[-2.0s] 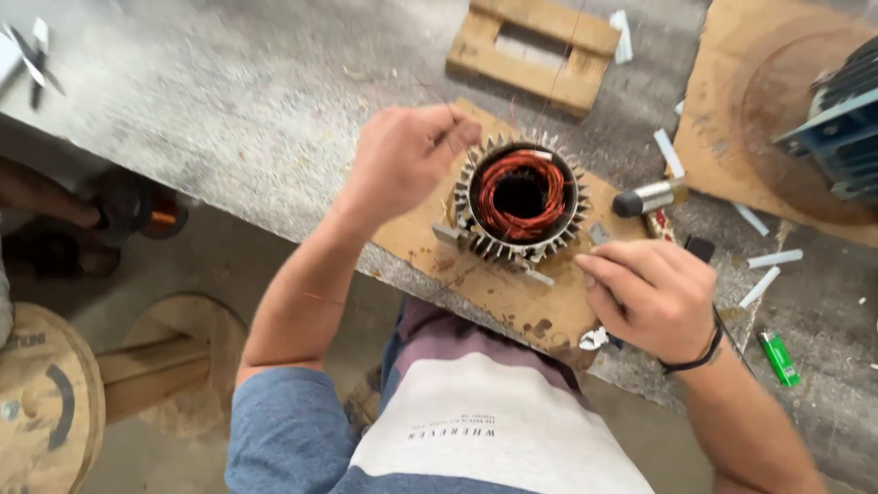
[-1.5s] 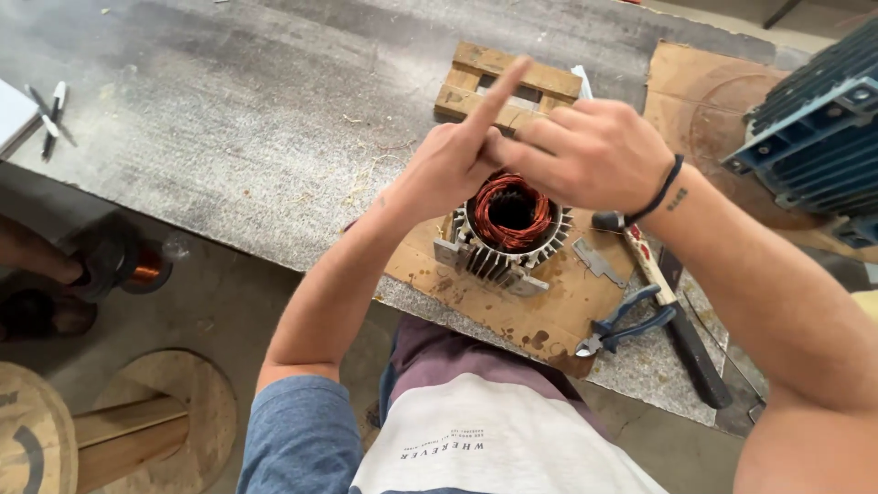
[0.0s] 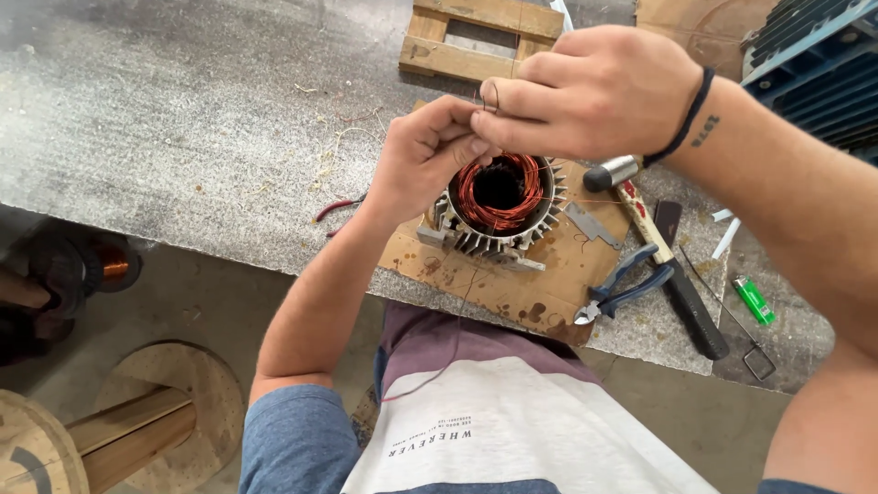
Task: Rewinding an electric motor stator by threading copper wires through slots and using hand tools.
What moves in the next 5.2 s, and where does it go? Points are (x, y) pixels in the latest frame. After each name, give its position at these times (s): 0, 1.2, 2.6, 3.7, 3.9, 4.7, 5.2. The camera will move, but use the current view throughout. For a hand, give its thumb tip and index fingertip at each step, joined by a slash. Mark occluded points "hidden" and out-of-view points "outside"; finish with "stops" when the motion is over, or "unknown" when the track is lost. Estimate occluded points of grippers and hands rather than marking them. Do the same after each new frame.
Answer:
left hand: (491, 142)/(495, 128) (486, 148)/(486, 141) (472, 150)/(476, 154) (454, 159)/(441, 174) (480, 155)/(481, 142) (425, 161)/(440, 142) (442, 145)/(478, 131)
right hand: (496, 113)/(485, 116) (503, 123)/(544, 123) (495, 143)/(540, 149) (503, 116)/(485, 113) (586, 161)/(559, 131) (538, 294)/(565, 248) (519, 280)/(541, 243)

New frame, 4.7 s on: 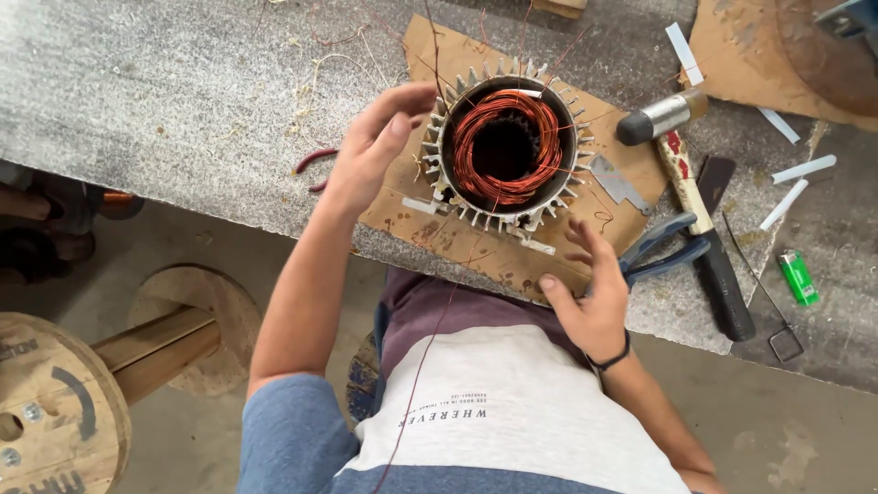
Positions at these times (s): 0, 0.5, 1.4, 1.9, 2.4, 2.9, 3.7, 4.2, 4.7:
finned motor stator with copper windings: (506, 148) (507, 156) (495, 164) (506, 157) (490, 173) (490, 173) (498, 179) (493, 177) (502, 181)
left hand: (412, 120)/(436, 87) (434, 98)/(486, 73) (472, 255)/(411, 165) (462, 269)/(452, 242) (380, 219)/(381, 221) (417, 208)/(425, 174) (380, 229)/(396, 231) (163, 280)/(208, 288) (136, 372)/(156, 395)
right hand: (545, 274)/(582, 223) (525, 253)/(555, 210) (586, 144)/(582, 119) (596, 103)/(585, 83) (635, 234)/(624, 224) (571, 210)/(568, 201) (545, 260)/(553, 229) (539, 251)/(542, 228) (566, 246)/(564, 234)

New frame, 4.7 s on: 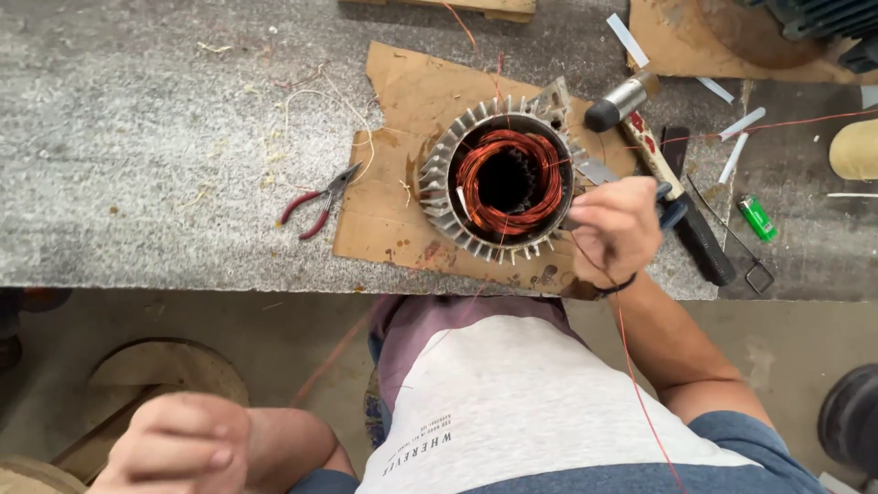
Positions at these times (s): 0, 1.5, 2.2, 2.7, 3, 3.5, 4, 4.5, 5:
finned motor stator with copper windings: (503, 178) (494, 181) (494, 181) (490, 170) (491, 154) (491, 151) (499, 142) (517, 154) (520, 162)
left hand: (172, 476)/(195, 493) (448, 241)/(457, 230) (461, 276)/(403, 222) (498, 267)/(414, 163) (462, 227)/(422, 108) (479, 242)/(404, 157) (456, 203)/(428, 107) (424, 243)/(425, 232) (524, 243)/(527, 243)
right hand: (581, 226)/(573, 215) (599, 213)/(594, 212) (580, 232)/(589, 210) (556, 294)/(552, 259) (530, 334)/(516, 280) (616, 186)/(623, 144) (565, 219)/(567, 192) (546, 285)/(546, 255) (557, 268)/(549, 258)

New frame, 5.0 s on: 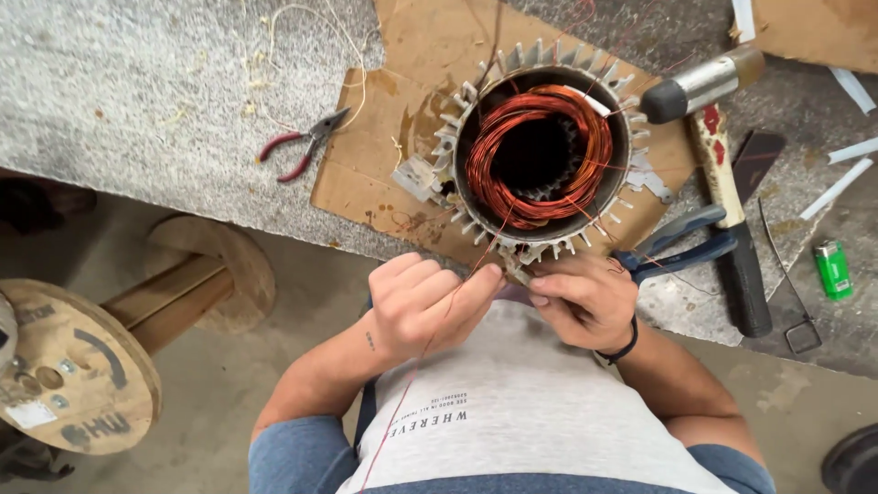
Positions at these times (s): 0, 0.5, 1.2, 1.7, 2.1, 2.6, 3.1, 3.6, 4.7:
finned motor stator with copper windings: (538, 155) (554, 148) (547, 153) (541, 147) (542, 156) (549, 154) (550, 144) (543, 145) (541, 136)
left hand: (489, 276)/(493, 276) (439, 237)/(429, 216) (440, 217)/(429, 237) (444, 224)/(432, 227) (419, 220)/(414, 223) (396, 244)/(389, 219) (424, 282)/(420, 277) (410, 264)/(407, 254) (508, 158)/(508, 127)
right hand: (539, 294)/(531, 283) (530, 303)/(539, 276) (523, 302)/(543, 278) (527, 300)/(539, 279) (530, 297)/(535, 286) (534, 290)/(538, 280) (529, 282)/(537, 266) (528, 278)/(534, 263) (523, 264)/(535, 252)

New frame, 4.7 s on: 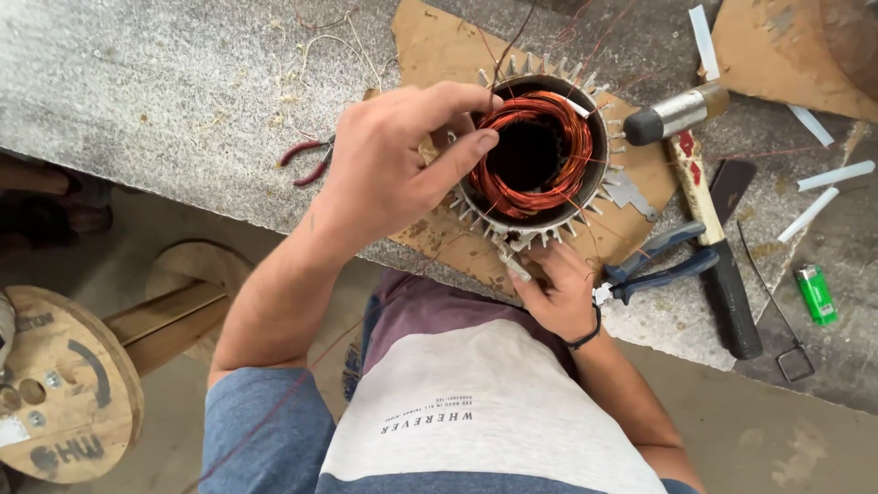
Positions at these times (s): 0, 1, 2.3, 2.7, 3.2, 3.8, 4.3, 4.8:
finned motor stator with copper windings: (531, 154) (512, 190) (522, 168) (524, 175) (525, 186) (527, 149) (518, 152) (505, 157)
left hand: (493, 134)/(492, 105) (483, 168)/(481, 141) (480, 85)/(483, 92) (475, 95)/(481, 92) (472, 92)/(478, 95) (470, 105)/(492, 70) (459, 135)/(468, 67) (442, 150)/(437, 92)
right hand: (512, 268)/(524, 259) (516, 282)/(518, 265) (526, 261)/(523, 252) (527, 262)/(520, 253) (527, 274)/(526, 268) (508, 265)/(522, 253) (528, 259)/(533, 251) (543, 255)/(544, 238)

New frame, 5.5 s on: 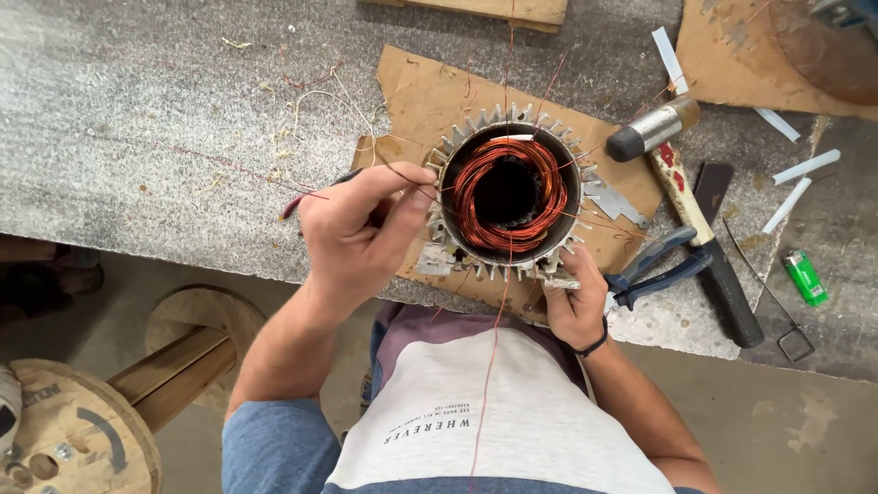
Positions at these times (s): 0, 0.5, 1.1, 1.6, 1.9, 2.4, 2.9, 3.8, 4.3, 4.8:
left hand: (434, 191)/(436, 180) (420, 189)/(429, 182) (443, 191)/(446, 169) (443, 191)/(452, 179) (441, 177)/(442, 180) (460, 199)/(450, 172) (442, 184)/(442, 167) (354, 198)/(366, 190) (366, 169)/(375, 175) (326, 308)/(334, 296)
right hand: (552, 277)/(548, 257) (561, 317)/(566, 284) (430, 133)/(434, 135) (428, 120)/(430, 126) (430, 143)/(416, 141) (434, 120)/(425, 109) (447, 163)/(449, 169) (834, 63)/(827, 27) unknown

